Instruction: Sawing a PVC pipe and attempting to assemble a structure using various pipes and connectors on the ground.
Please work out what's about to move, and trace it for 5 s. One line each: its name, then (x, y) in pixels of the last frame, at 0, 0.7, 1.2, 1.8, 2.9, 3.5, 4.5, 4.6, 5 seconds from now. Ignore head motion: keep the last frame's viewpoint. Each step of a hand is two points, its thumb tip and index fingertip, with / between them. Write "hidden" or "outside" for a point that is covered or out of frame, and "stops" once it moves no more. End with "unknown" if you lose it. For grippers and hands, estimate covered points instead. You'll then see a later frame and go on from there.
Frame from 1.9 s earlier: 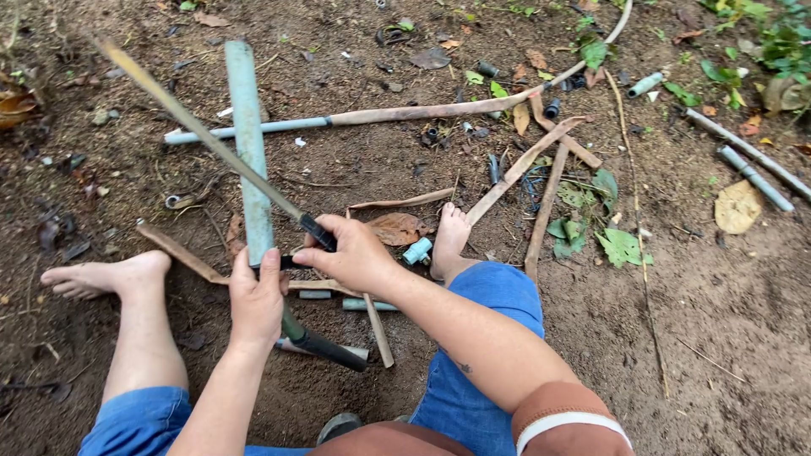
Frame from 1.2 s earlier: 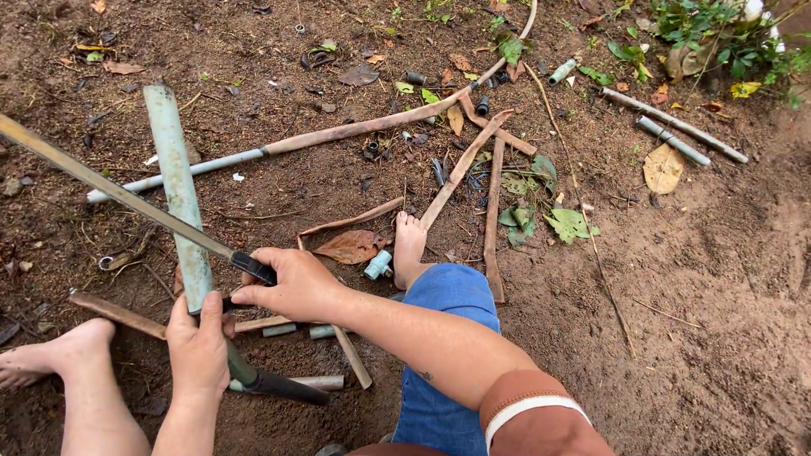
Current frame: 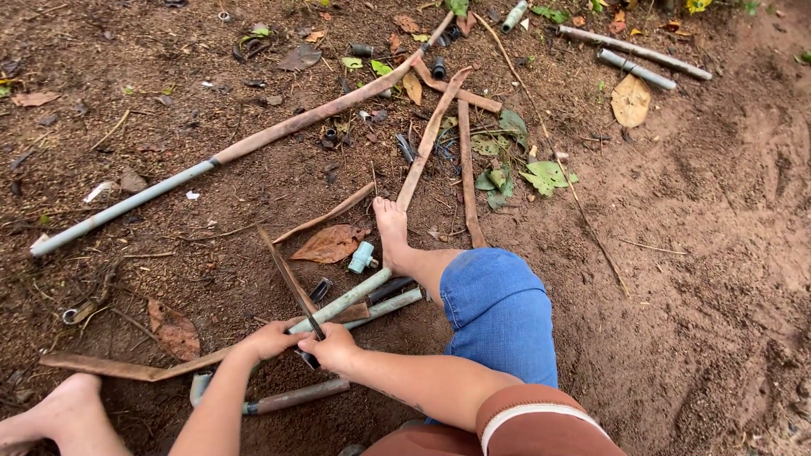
saw blade with black taped handle: (289, 279) (290, 288) (277, 297) (301, 320) (357, 336) (360, 336) (358, 362) (352, 367) (198, 322)
light blue PVC pipe joined to green and black hose: (317, 318) (280, 344) (268, 355) (240, 379) outside stops
roll of black tape: (308, 358) (309, 355) (305, 361) (316, 363) (332, 380) (336, 382) (338, 392) (331, 413) (271, 383)
left hand: (310, 335)/(306, 320) (295, 335)/(300, 339) (295, 339)/(301, 341) (301, 348)/(295, 352) (313, 369)/(320, 367) (319, 371)/(323, 369) (321, 378)/(327, 377) (316, 393)/(322, 393) (285, 363)/(282, 356)
right hand: (304, 346)/(306, 342) (307, 345)/(312, 348) (302, 354)/(303, 351) (294, 329)/(307, 344) (390, 313)/(386, 306) (403, 303)/(402, 303) (394, 331)/(400, 333) (389, 333)/(400, 337) (294, 375)/(293, 356)

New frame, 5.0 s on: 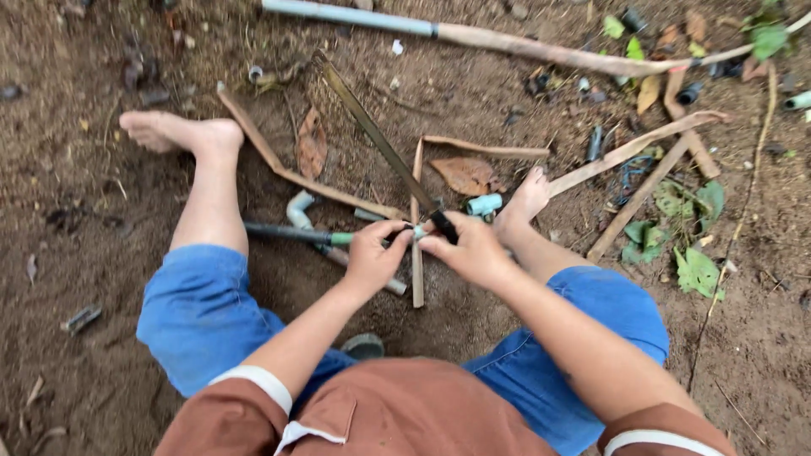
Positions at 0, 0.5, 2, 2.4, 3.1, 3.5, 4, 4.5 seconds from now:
saw blade with black taped handle: (387, 149) (395, 115) (595, 75) (728, 400) outside outside outside (702, 414)
light blue PVC pipe joined to green and black hose: (345, 238) (345, 238) (425, 231) (434, 234) (430, 219) (438, 226) (433, 228) (430, 217)
roll of black tape: (390, 238) (401, 197) (519, 184) (728, 405) outside outside outside (624, 447)
left hand: (412, 232)/(411, 225) (405, 197)/(402, 183) (389, 233)/(381, 211) (388, 224)/(388, 204) (381, 212)/(379, 197) (385, 219)/(406, 204) (391, 234)/(387, 228) (401, 217)/(393, 203)
right hand: (423, 247)/(428, 232) (399, 230)/(412, 206) (526, 202)/(534, 182) (779, 418)/outside outside (532, 218)/(578, 186) (706, 328)/(733, 292) (770, 200)/outside

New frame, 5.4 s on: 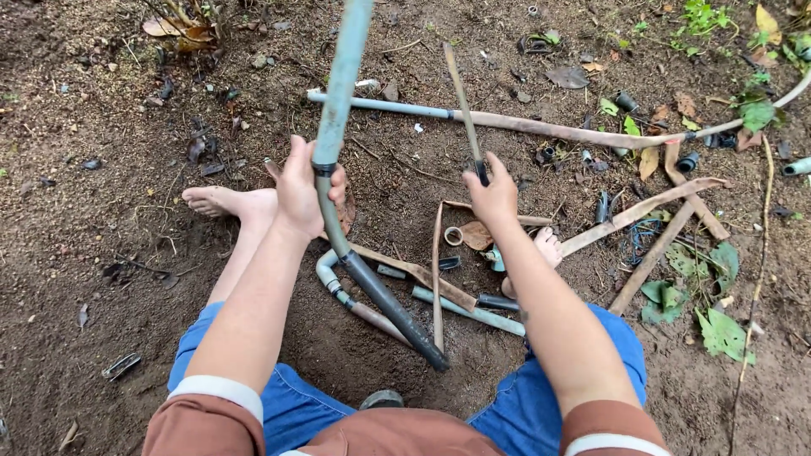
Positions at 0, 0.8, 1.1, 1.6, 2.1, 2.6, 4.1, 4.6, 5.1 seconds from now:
saw blade with black taped handle: (465, 114) (585, 66) (637, 49) (670, 46) (688, 45) (696, 50) (611, 12) (660, 10) (726, 3)
light blue PVC pipe joined to green and black hose: (326, 165) (443, 197) (454, 200) (453, 192) (456, 189) (456, 188) (466, 218) (477, 216) (486, 216)
left hand: (290, 130)/(338, 139) (437, 194)/(452, 184) (445, 203)/(459, 199) (445, 201)/(457, 184) (439, 191)/(449, 200) (446, 200)/(449, 204) (471, 245)/(460, 241) (477, 240)/(476, 233) (486, 231)/(484, 214)
right hand: (459, 175)/(482, 152) (532, 125)/(528, 128) (546, 119)/(546, 121) (556, 120)/(555, 124) (566, 117)/(565, 121) (570, 117)/(567, 120) (481, 164)/(508, 122) (496, 163)/(529, 130) (513, 157)/(549, 130)

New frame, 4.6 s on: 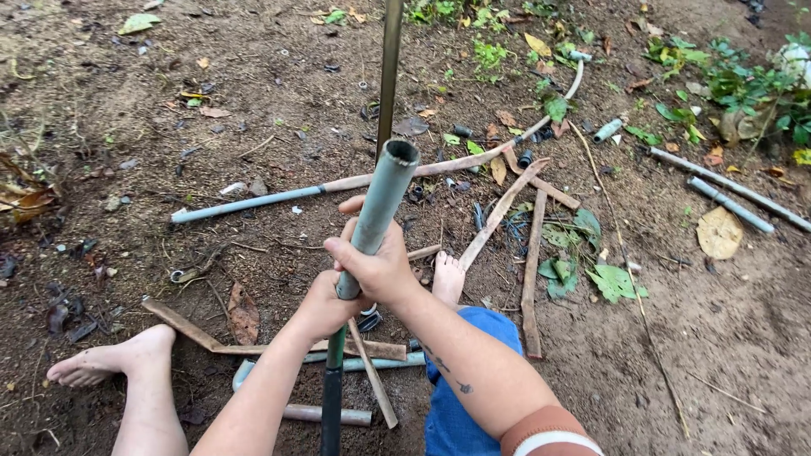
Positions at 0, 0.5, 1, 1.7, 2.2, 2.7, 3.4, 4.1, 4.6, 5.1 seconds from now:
saw blade with black taped handle: (387, 95) (425, 78) (414, 80) (421, 82) (435, 77) (537, 86) (480, 166) hidden hidden (456, 191)
light blue PVC pipe joined to green and black hose: (348, 285) (356, 282) (344, 283) (346, 282) (351, 282) (373, 261) (375, 238) outside outside (139, 344)
left hand: (369, 303)/(365, 298) (373, 291)/(364, 278) (368, 291)/(363, 279) (363, 291)/(358, 287) (367, 294)/(362, 287) (360, 341)/(360, 338) (368, 354)/(361, 344) outside outside outside/(142, 443)
right hand: (330, 240)/(344, 204) (344, 229)/(362, 198) (329, 235)/(344, 204) (333, 235)/(349, 207) (335, 237)/(350, 208) (399, 188)/(419, 168) (451, 149)/(466, 161) (428, 322)/(429, 259) (429, 320)/(434, 265) (452, 211)/(447, 212)

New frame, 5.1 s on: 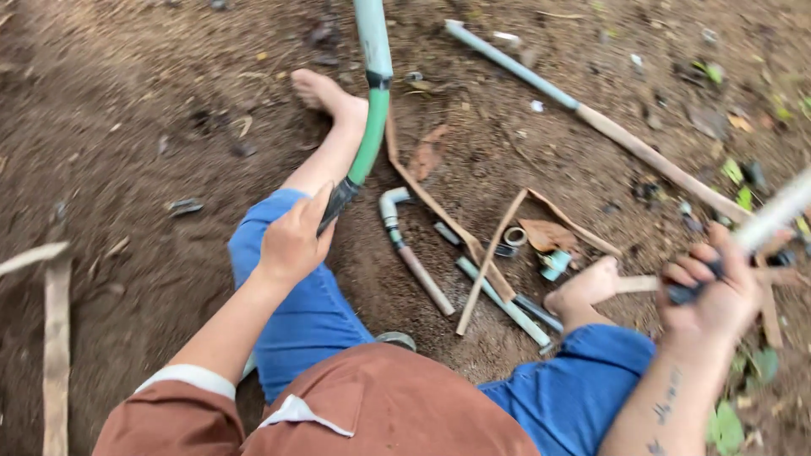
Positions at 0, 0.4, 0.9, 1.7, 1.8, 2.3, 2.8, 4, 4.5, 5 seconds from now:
saw blade with black taped handle: (767, 223) (796, 212) outside (777, 230) (777, 227) (755, 224) (760, 245) (708, 297) (707, 292) (737, 258)
light blue PVC pipe joined to green and black hose: (376, 108) (646, 165) (597, 214) (575, 138) (554, 117) (306, 204) (273, 16) stops
brownish pipe with light blue elbow: (404, 251) (404, 251) (404, 251) (404, 251) (404, 251) (404, 251) (404, 251) (399, 260) (420, 244) (479, 235)
left hand: (330, 220)/(331, 185) (386, 232)/(403, 197) (414, 263)/(423, 228) (363, 216)/(356, 172) (337, 205)/(328, 157) (289, 113)/(281, 117) (288, 99)/(284, 102) (425, 309)/(431, 302) (440, 272)/(446, 268) (460, 266)/(477, 248)
right hand: (733, 237)/(721, 231) (736, 235)/(723, 218) (753, 258)/(742, 236) (738, 248)/(727, 226) (733, 247)/(723, 224) (712, 239)/(706, 218) (740, 253)/(727, 229) (741, 275)/(714, 269) (750, 267)/(724, 252) (734, 256)/(724, 227)

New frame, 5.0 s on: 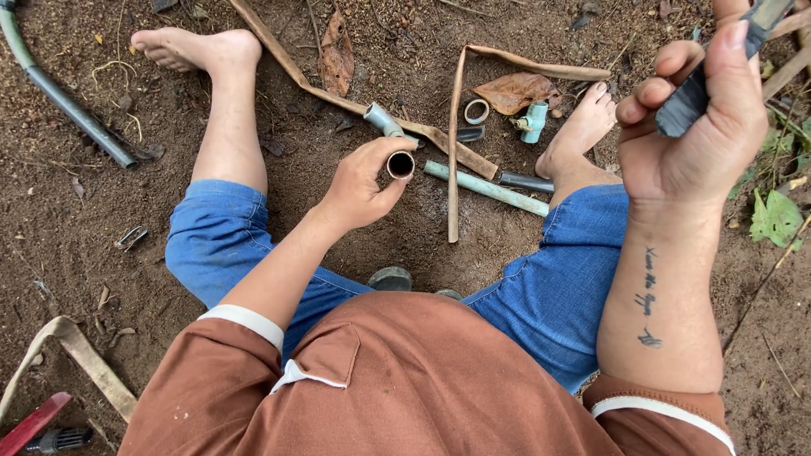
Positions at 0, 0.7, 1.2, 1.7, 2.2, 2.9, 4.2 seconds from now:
saw blade with black taped handle: (750, 32) (468, 33) (461, 86) (447, 102) (496, 95) outside outside
brownish pipe with light blue elbow: (394, 133) (116, 34) (188, 82) (2, 64) outside (232, 119) (228, 101)
left hand: (404, 173)/(411, 146) (252, 61)/(212, 72) (247, 127)/(220, 120) (232, 97)/(245, 106) outside/(208, 21) (389, 85)/(366, 46) (386, 68)/(382, 73)
right hand: (742, 32)/outside (587, 118)/(571, 85) (648, 68)/(634, 53) (558, 148)/(573, 168) (571, 212)/(559, 238) (433, 108)/(424, 75) (406, 88)/(445, 108)

